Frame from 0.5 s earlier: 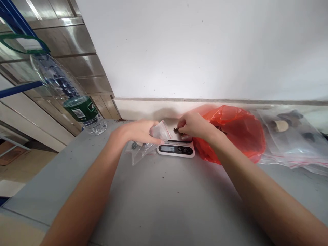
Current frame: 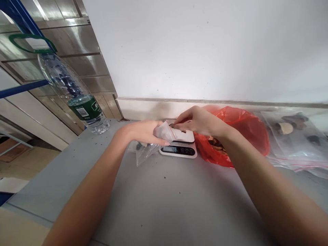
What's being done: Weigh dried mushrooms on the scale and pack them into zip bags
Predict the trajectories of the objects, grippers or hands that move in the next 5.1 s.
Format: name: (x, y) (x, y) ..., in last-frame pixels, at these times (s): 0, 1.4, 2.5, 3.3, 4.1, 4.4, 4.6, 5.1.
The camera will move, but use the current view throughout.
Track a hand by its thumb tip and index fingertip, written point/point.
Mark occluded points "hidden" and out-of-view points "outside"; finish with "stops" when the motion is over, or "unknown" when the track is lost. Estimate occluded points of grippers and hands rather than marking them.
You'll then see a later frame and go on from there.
clear zip bag: (153, 142) (181, 133) (192, 125) (186, 128) (189, 125) (189, 133) (192, 131) (198, 124)
dried mushroom pieces: (173, 126) (185, 148) (198, 144) (186, 142) (190, 136) (192, 149) (195, 145) (195, 140)
left hand: (170, 146)/(165, 133) (198, 130)/(196, 128) (192, 116)/(183, 110) (179, 104)/(176, 109) (185, 109)/(182, 116) (187, 111)/(182, 119) (188, 112)/(185, 119) (192, 121)/(187, 127)
right hand: (174, 128)/(173, 132) (203, 113)/(205, 119) (215, 110)/(233, 113) (209, 124)/(217, 128) (208, 120)/(225, 126) (200, 121)/(210, 128) (200, 122)/(217, 127) (205, 104)/(225, 111)

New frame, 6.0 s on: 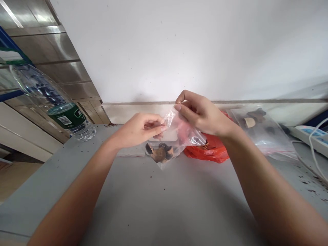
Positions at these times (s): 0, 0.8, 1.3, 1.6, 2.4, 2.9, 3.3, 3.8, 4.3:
clear zip bag: (172, 138) (168, 133) (182, 118) (217, 120) (273, 120) (283, 129) (292, 137) stops
dried mushroom pieces: (160, 152) (159, 146) (169, 133) (192, 126) hidden hidden (287, 134) stops
dried mushroom pieces: hidden hidden hidden hidden hidden hidden (199, 137) (191, 138) (194, 137)
left hand: (168, 128)/(162, 138) (165, 120)/(159, 130) (170, 130)/(164, 119) (189, 119)/(179, 100) (229, 142)/(227, 148) (210, 166)/(204, 152) (191, 152)/(196, 161) (189, 149)/(189, 156) (187, 147)/(186, 156)
right hand: (170, 108)/(182, 112) (170, 111)/(196, 118) (189, 109)/(204, 122) (219, 122)/(202, 117) (263, 114)/(257, 106) (245, 119)/(230, 117) (198, 148)/(198, 142) (197, 145)/(192, 145) (200, 140)/(187, 138)

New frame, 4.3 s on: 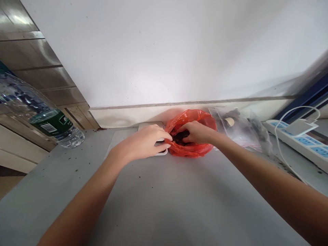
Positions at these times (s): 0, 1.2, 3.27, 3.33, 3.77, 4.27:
clear zip bag: (120, 138) (120, 138) (120, 138) (120, 138) (112, 148) (109, 136)
dried mushroom pieces: (180, 137) (148, 128) (150, 134) stops
left hand: (170, 146)/(170, 155) (125, 137)/(128, 130) (127, 141)/(130, 135) (127, 142)/(130, 136) (120, 162)/(121, 154) (120, 141)/(118, 141)
right hand: (185, 139)/(174, 138) (149, 134)/(141, 132) unknown

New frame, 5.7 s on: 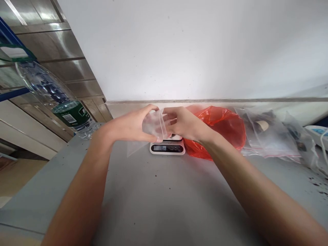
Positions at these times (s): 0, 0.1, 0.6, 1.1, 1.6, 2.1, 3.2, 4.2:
clear zip bag: (149, 131) (147, 132) (134, 135) (138, 138) (142, 140) (145, 138) (144, 134) hidden
dried mushroom pieces: hidden hidden (167, 134) (168, 130) (170, 127) (169, 120) (171, 132) (174, 131)
left hand: (161, 140)/(157, 110) (158, 139)/(154, 112) (146, 141)/(142, 121) (152, 144)/(148, 128) (155, 145)/(152, 130) (161, 142)/(153, 121) (154, 137)/(153, 121) unknown
right hand: (160, 134)/(152, 125) (157, 124)/(158, 122) (159, 134)/(161, 127) (168, 134)/(165, 129) (169, 131)/(165, 130) (165, 125)/(160, 125) (182, 135)/(177, 128) (173, 131)/(172, 131)

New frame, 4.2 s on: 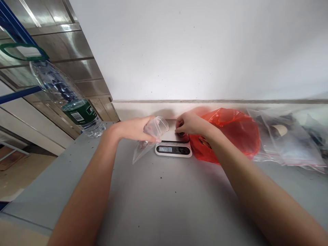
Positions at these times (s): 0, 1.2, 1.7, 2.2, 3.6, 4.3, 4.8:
clear zip bag: hidden (152, 138) (174, 128) (196, 119) (182, 128) (186, 122) (189, 123)
dried mushroom pieces: (180, 131) hidden (175, 131) (197, 133) (177, 140) (182, 136) (180, 136)
right hand: (179, 132)/(179, 132) (171, 121)/(166, 121) (189, 114)/(195, 118) (203, 101)/(223, 103) (194, 118)/(199, 121) (189, 103)/(204, 112) (186, 104)/(203, 112)

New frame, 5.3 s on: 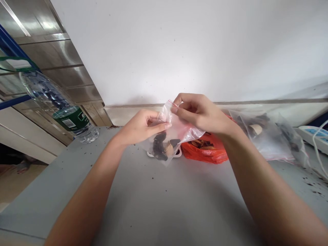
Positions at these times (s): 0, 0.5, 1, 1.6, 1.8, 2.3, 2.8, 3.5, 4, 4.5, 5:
clear zip bag: (170, 133) (174, 132) (173, 120) (176, 108) (178, 113) (199, 105) (278, 118) (277, 129) stops
dried mushroom pieces: (165, 147) (168, 145) (171, 132) (169, 120) (167, 121) (186, 109) hidden hidden hidden hidden hidden
right hand: (167, 108)/(178, 116) (168, 100)/(183, 106) (175, 111)/(193, 113) (178, 117)/(184, 116) (179, 110)/(193, 119) (205, 105)/(189, 99) (282, 118)/(270, 101) (248, 127)/(233, 129) (216, 144)/(207, 142) (217, 145)/(204, 142) (219, 145)/(208, 145)

